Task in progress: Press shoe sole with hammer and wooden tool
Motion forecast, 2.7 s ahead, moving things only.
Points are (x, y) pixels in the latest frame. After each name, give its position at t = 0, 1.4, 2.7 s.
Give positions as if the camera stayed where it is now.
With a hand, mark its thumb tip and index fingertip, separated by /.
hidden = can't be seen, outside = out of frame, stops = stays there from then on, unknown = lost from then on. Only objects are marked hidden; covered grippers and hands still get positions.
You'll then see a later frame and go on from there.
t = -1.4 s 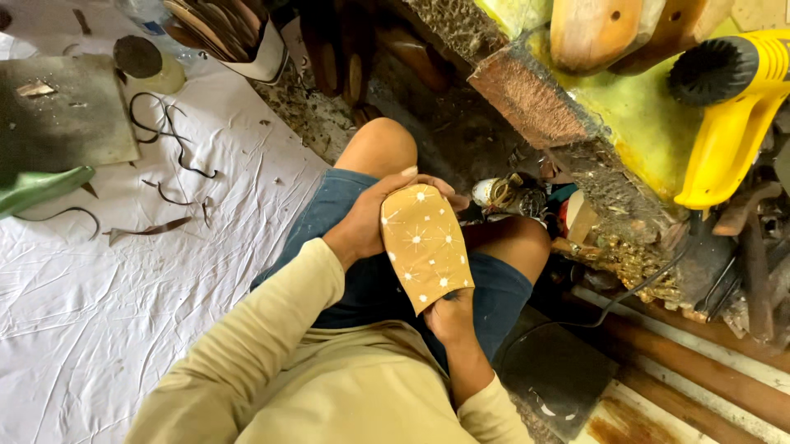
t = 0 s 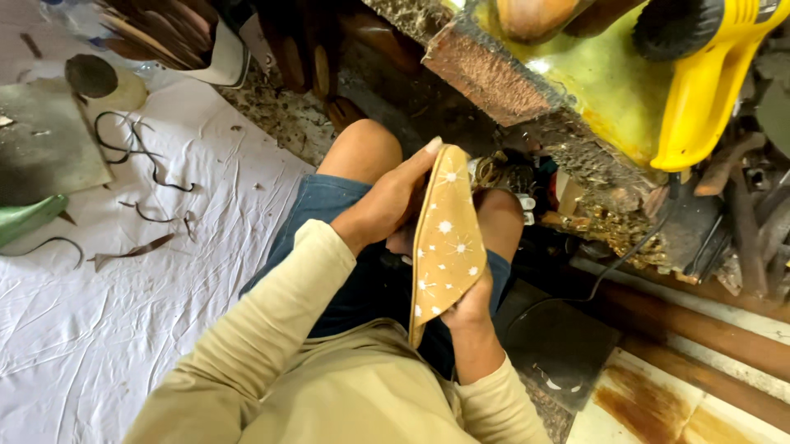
tan mule shoe with white star pattern: (446, 241) (437, 235) (436, 214)
left hand: (434, 143)/(463, 155) (435, 140)/(445, 187) (416, 180)/(443, 188)
right hand: (467, 239)/(456, 247) (444, 247)/(439, 233) (435, 308)/(435, 292)

